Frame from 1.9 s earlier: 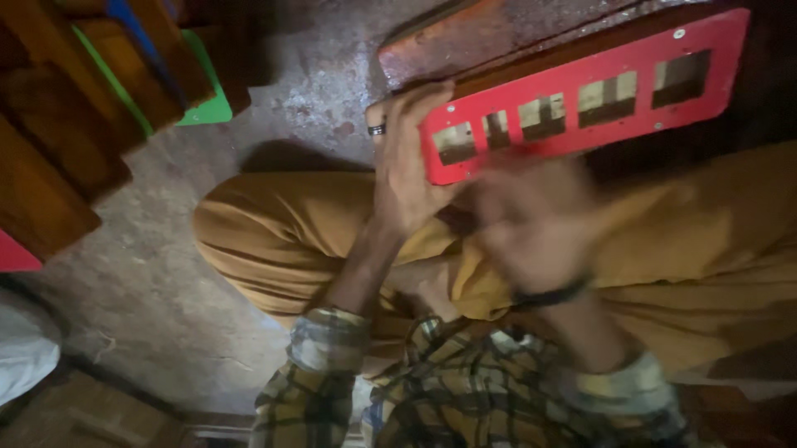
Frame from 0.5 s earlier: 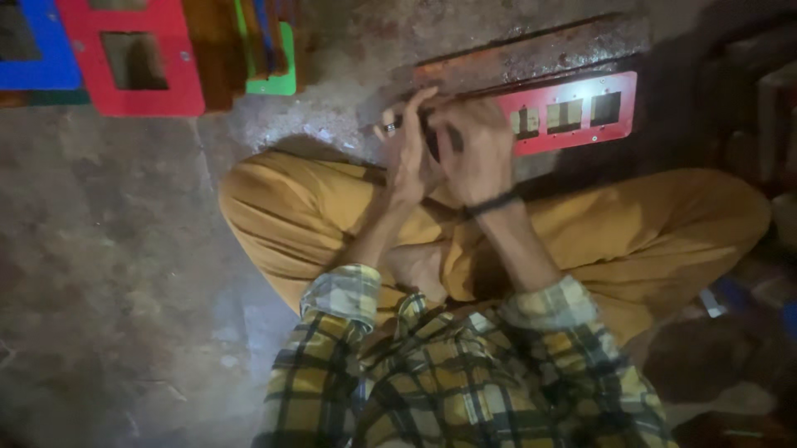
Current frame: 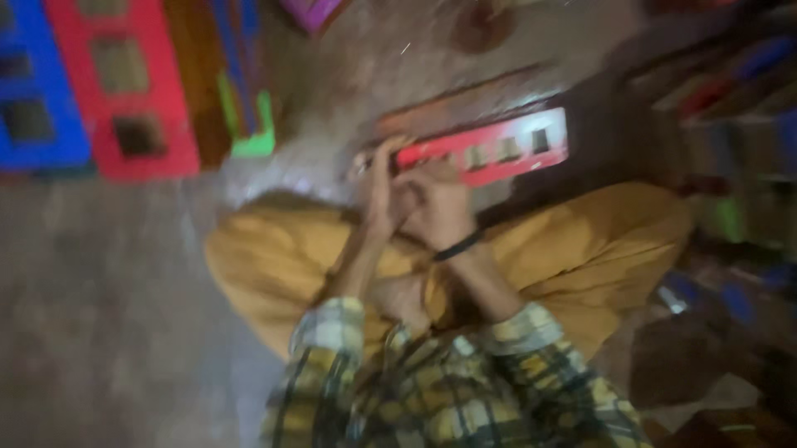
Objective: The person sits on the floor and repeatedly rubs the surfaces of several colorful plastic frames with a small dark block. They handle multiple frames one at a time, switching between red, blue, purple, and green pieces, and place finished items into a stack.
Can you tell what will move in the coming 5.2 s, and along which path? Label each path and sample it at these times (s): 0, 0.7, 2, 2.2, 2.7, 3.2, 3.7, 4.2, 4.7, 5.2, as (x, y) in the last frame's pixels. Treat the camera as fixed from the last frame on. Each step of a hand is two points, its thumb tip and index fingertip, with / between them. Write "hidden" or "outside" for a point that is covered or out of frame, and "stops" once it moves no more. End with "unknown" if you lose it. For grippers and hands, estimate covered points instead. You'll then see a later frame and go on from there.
red-faced wooden switch box: (483, 149) (468, 145) (475, 153) (471, 157) (475, 155) (475, 154) (475, 153) (475, 153) (473, 153) (471, 145)
small dark block: (403, 173) (387, 166) (598, 122) (569, 130) (590, 182) (587, 173) (585, 171) (584, 166) (579, 168) (515, 183)
left hand: (403, 163)/(399, 138) (407, 167)/(386, 129) (439, 189)/(405, 142) (439, 194)/(406, 146) (434, 191)/(406, 145) (438, 192)/(406, 144) (436, 195)/(405, 146) (436, 191)/(405, 144) (432, 193)/(403, 146) (436, 187)/(402, 135)
right hand: (401, 203)/(402, 185) (395, 162)/(390, 152) (588, 112)/(589, 101) (557, 122)/(563, 112) (569, 174)/(575, 167) (569, 159)/(577, 153) (566, 164)/(577, 148) (569, 157)/(574, 144) (564, 162)/(568, 147) (503, 175)/(497, 164)

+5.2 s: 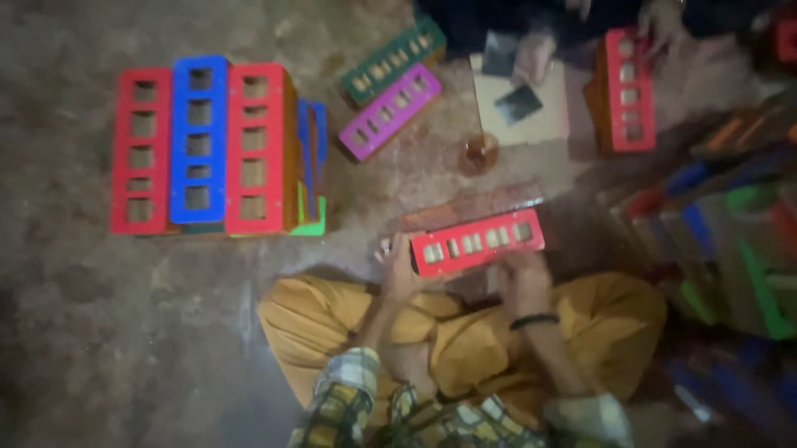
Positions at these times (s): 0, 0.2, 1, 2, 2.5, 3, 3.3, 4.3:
small dark block: (513, 274) (498, 278) (544, 265) (531, 270) hidden hidden hidden (619, 306)
left hand: (448, 277)/(420, 235) (450, 274)/(420, 228) (449, 273)/(421, 225) (448, 271)/(416, 217) (434, 286)/(391, 236) (414, 308)/(410, 284) (407, 301)/(403, 286) (398, 308)/(415, 307)
right hand: (504, 269)/(498, 259) (485, 273)/(488, 264) (527, 249)/(529, 245) (514, 259)/(514, 255) (531, 251)/(526, 244) (513, 250)/(515, 239) (542, 244)/(542, 230) (583, 296)/(573, 280)

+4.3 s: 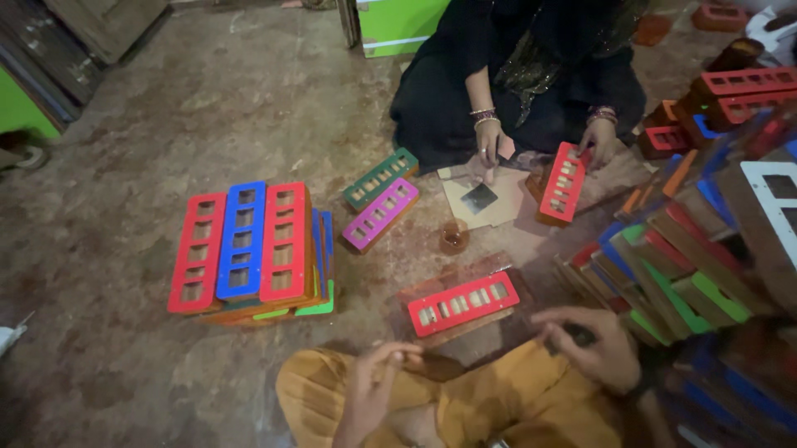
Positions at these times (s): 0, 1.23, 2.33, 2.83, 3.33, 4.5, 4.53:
red-faced wooden switch box: (463, 305) (463, 305) hidden (269, 200) (230, 213) stops
small dark block: (579, 335) hidden (622, 369) (598, 371) (600, 372) hidden hidden
left hand: (401, 356)/(415, 356) (449, 384)/(446, 374) unknown
right hand: (550, 331)/(539, 319) (672, 363)/(673, 336) (605, 354)/(605, 350) (583, 354)/(587, 351) (579, 353)/(580, 349) (535, 337)/(581, 308) (538, 309)/(583, 281)

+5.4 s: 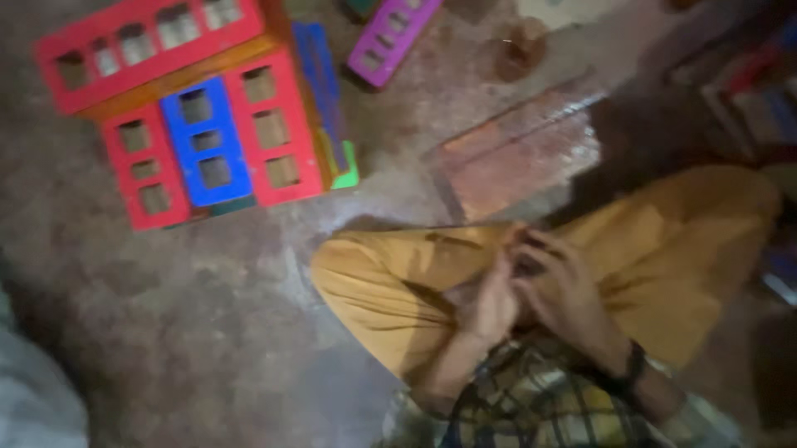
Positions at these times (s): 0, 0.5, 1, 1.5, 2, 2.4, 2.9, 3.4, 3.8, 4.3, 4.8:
red-faced wooden switch box: outside outside (474, 71) (475, 77) (461, 79) (450, 80) (542, 157) (553, 155) (561, 152) (557, 151) (550, 154)
small dark block: (528, 263) (592, 157) (525, 37) (538, 42) (530, 33) (550, 21) (609, 150) (477, 178) (474, 178) (537, 198) (503, 213)
left hand: (501, 262)/(516, 223) (502, 169)/(470, 121) (438, 138)/(408, 100) (442, 143)/(403, 97) (433, 150)/(394, 101) (436, 134)/(390, 100) (504, 217)/(476, 162) (474, 172)/(461, 150) (489, 197)/(453, 157) (498, 200)/(466, 159) (495, 198)/(466, 156)
right hand: (525, 283)/(533, 249) (569, 155)/(582, 131) (509, 45)/(512, 32) (528, 55)/(530, 41) (528, 31)/(535, 24) (559, 7)/(552, 1) (587, 157)/(595, 134) (475, 180)/(471, 166) (475, 185)/(468, 174) (507, 204)/(507, 192) (515, 202)/(511, 192)

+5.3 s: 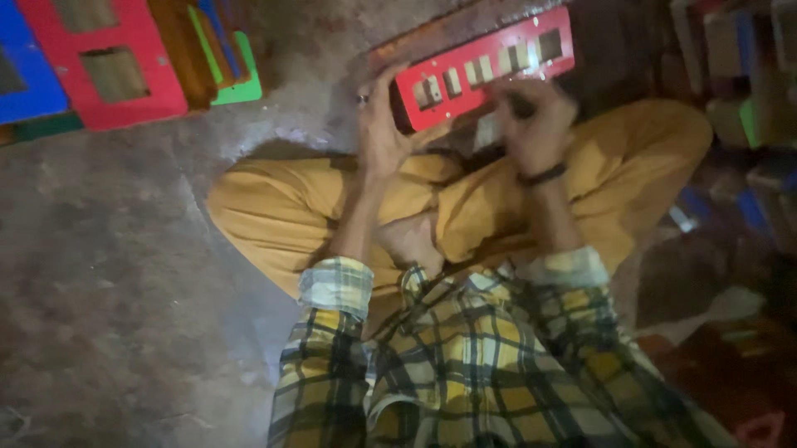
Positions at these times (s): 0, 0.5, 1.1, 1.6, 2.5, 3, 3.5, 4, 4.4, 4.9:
red-faced wooden switch box: (486, 68) (484, 75) (490, 72) (487, 72) (483, 60) (484, 59) (479, 63) (474, 63) (473, 64) (441, 97)
small dark block: (519, 105) (586, 65) (600, 79) (479, 67) (391, 100) (411, 113) (495, 115) (581, 73) (490, 48) (620, 122)
left hand: (445, 124)/(399, 68) (444, 127)/(410, 65) (445, 124)/(405, 60) (447, 127)/(402, 58) (409, 102)/(355, 51) (420, 101)/(369, 50) (433, 120)/(390, 58) (433, 120)/(382, 55) (433, 118)/(391, 59) (394, 177)/(321, 81)
right hand: (518, 90)/(520, 82) (570, 53)/(571, 42) (588, 70)/(585, 52) (474, 63)/(467, 53) (393, 92)/(386, 77) (412, 115)/(402, 100) (484, 103)/(486, 92) (568, 55)/(573, 44) (479, 52)/(476, 38) (606, 98)/(607, 78)

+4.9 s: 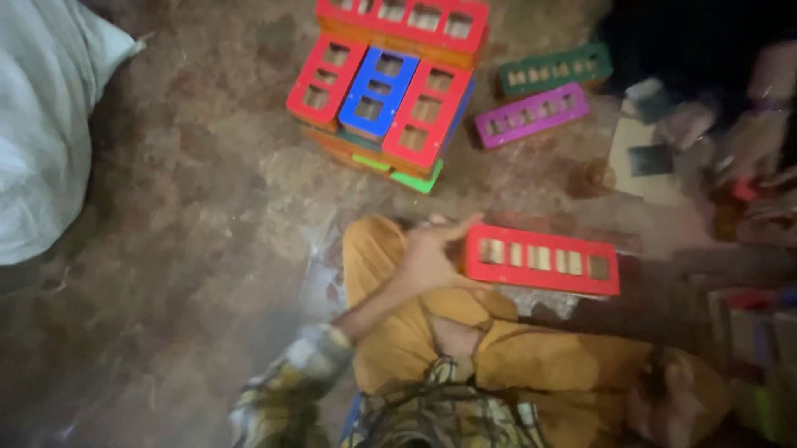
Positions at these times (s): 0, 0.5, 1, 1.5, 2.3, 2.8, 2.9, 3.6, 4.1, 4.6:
red-faced wooden switch box: (542, 259) (384, 75) (372, 68) stops
purple-faced wooden switch box: (532, 116) (532, 116) (532, 116) (532, 116) (560, 113) (532, 149) (516, 172) (586, 272) (582, 270) (578, 272)
small dark block: (656, 377) (633, 356) (624, 354) (620, 359) (621, 363) (613, 361) (614, 360) (627, 334) hidden hidden
left hand: (487, 286)/(481, 210) (322, 99)/(308, 1) (315, 80)/(282, 10) (346, 101)/(296, 19) (525, 182)/(519, 123) (507, 191)/(494, 179) (498, 217)/(492, 216) (515, 281)/(524, 247) (510, 292)/(508, 240) (514, 289)/(505, 240)
right hand: (649, 350)/(654, 338) (622, 353)/(641, 332) (627, 353)/(630, 339) (618, 356)/(624, 344) (615, 368)/(621, 354) (609, 363)/(615, 351) (612, 363)/(617, 351) (613, 319)/(625, 315) (551, 307)/(559, 294) (542, 305)/(541, 290)

